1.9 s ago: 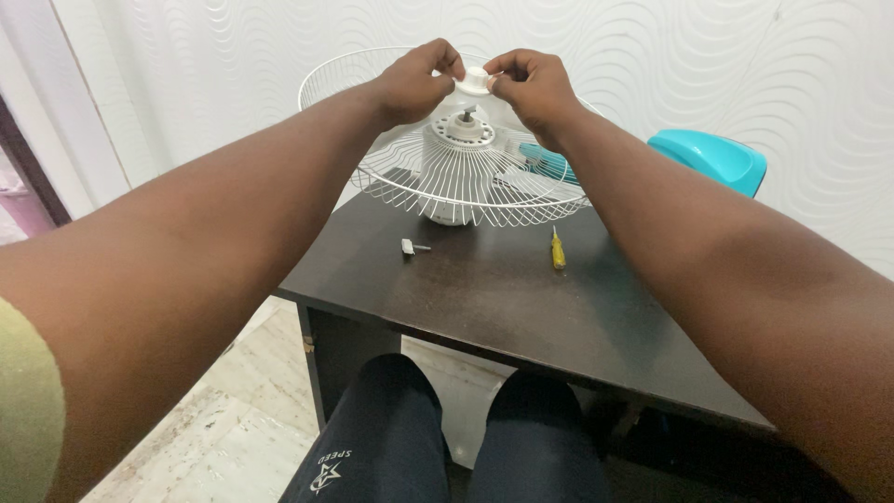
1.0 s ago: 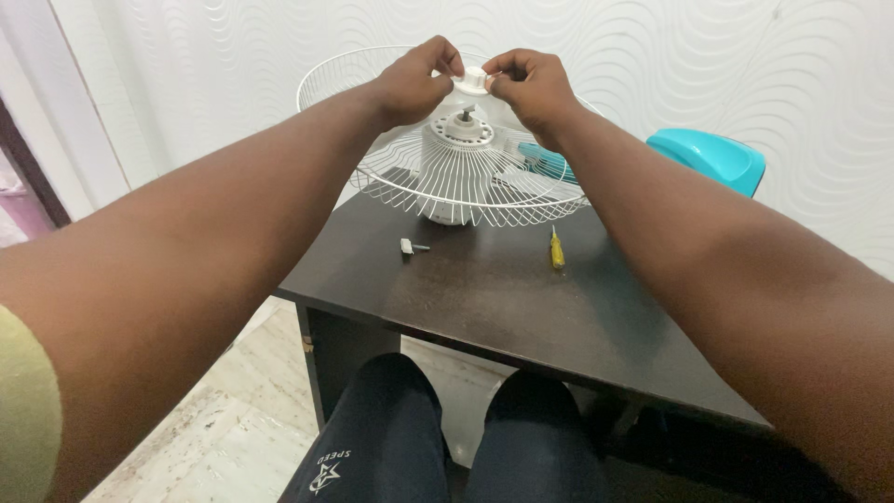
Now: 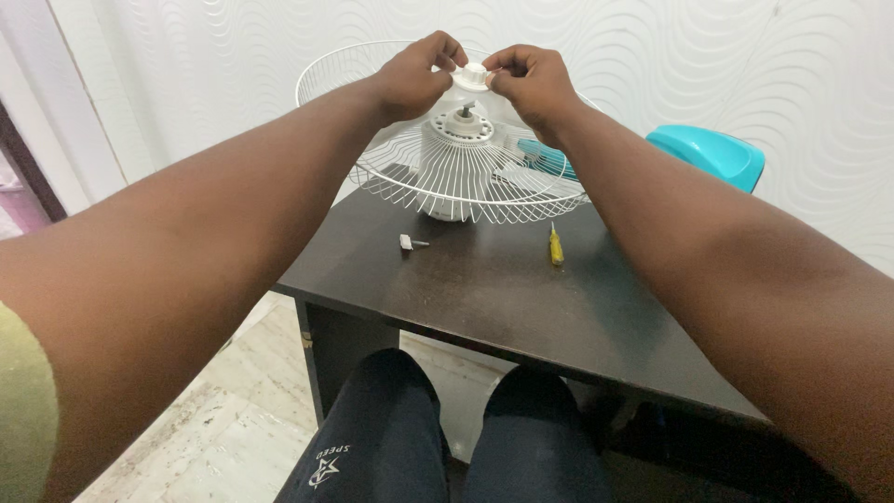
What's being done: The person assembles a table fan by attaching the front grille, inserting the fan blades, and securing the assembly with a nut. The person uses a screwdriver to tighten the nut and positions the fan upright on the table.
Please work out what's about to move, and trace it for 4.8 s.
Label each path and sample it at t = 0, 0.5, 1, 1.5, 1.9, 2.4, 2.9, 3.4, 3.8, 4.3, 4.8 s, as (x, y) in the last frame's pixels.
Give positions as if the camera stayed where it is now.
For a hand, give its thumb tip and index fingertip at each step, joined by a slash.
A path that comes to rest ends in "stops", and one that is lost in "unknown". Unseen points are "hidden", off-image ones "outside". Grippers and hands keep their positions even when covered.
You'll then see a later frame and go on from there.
left hand: (445, 86)/(458, 65) (445, 84)/(458, 76) (446, 83)/(457, 69) (447, 85)/(460, 67) (448, 82)/(459, 70) (454, 79)/(459, 67) (477, 78)/(467, 68) (478, 80)/(466, 68) (483, 82)/(456, 74) (474, 74)/(481, 70) (483, 75)/(466, 67)
right hand: (489, 83)/(485, 71) (488, 82)/(485, 70) (489, 82)/(485, 70) (489, 83)/(487, 71) (489, 83)/(484, 71) (485, 85)/(485, 67) (485, 85)/(489, 79) (486, 80)/(502, 78) (495, 81)/(504, 92) stops

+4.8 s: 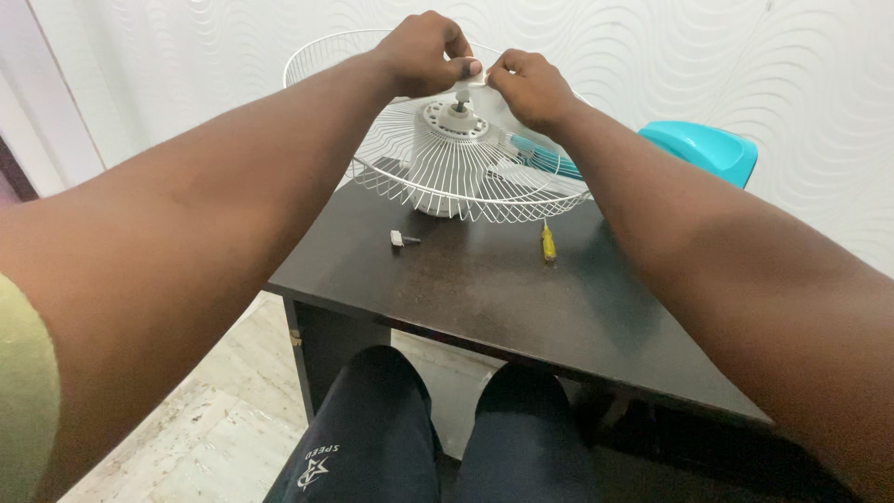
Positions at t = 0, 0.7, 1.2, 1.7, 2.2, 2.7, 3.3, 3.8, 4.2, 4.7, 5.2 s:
white plastic blade nut: (471, 70) (471, 72) (475, 71) (474, 68) (473, 69) (471, 66) (474, 70) (476, 74) (474, 90) (473, 96) (467, 100)
left hand: (476, 70)/(459, 62) (477, 73)/(447, 71) (477, 68)/(474, 66) (472, 75)/(458, 65) (483, 74)/(454, 64) (481, 73)/(466, 63) (489, 80)/(455, 60) (484, 80)/(460, 70) (483, 97)/(469, 79) (483, 102)/(466, 88) (474, 103)/(462, 88)
right hand: (493, 76)/(494, 82) (484, 82)/(494, 86) (471, 89)/(489, 85) (467, 89)/(497, 85) (473, 89)/(489, 79) (474, 95)/(488, 81) (470, 110)/(498, 84) (473, 115)/(496, 89) (470, 136)/(497, 94) (461, 142)/(498, 97) (471, 159)/(501, 108)

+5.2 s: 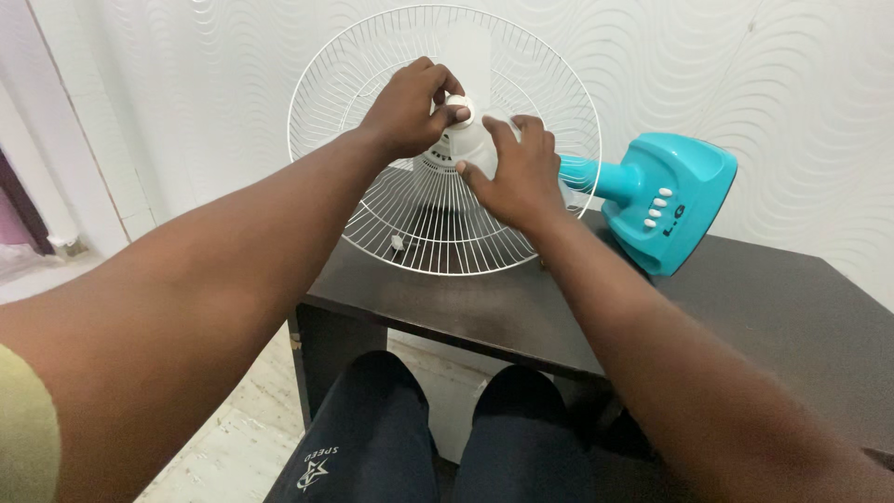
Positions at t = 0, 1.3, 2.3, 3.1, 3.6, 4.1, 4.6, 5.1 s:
white and turquoise table fan: (458, 159) (470, 161) (491, 162) (471, 156) (470, 149) stops
white plastic blade nut: (457, 109) (445, 105) (428, 100) stops
screw with white knob: (400, 243) (421, 268) (538, 260) (588, 194) (566, 141) (543, 136) stops
left hand: (464, 112)/(452, 97) (449, 103)/(438, 93) (472, 179)/(484, 153) (536, 226)/(525, 227) (528, 222)/(513, 224) stops
right hand: (461, 166)/(490, 117) (418, 311)/(420, 279) (527, 262)/(536, 250) (580, 192)/(593, 191) (564, 144)/(574, 135) (544, 144)/(542, 130) stops

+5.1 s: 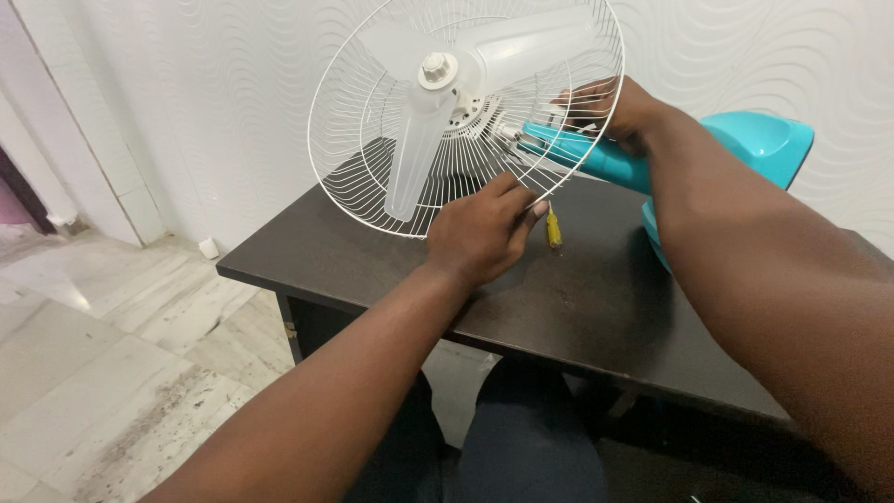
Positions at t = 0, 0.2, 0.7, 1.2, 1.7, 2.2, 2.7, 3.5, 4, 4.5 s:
right hand: (557, 111)/(555, 103) (558, 102)/(555, 104) (552, 108)/(543, 104) (551, 115)/(545, 108) (558, 116)/(560, 110) (562, 114)/(558, 120) (563, 107)/(551, 114) (570, 110)/(566, 122) (570, 109)/(561, 115) (566, 119)/(556, 114)

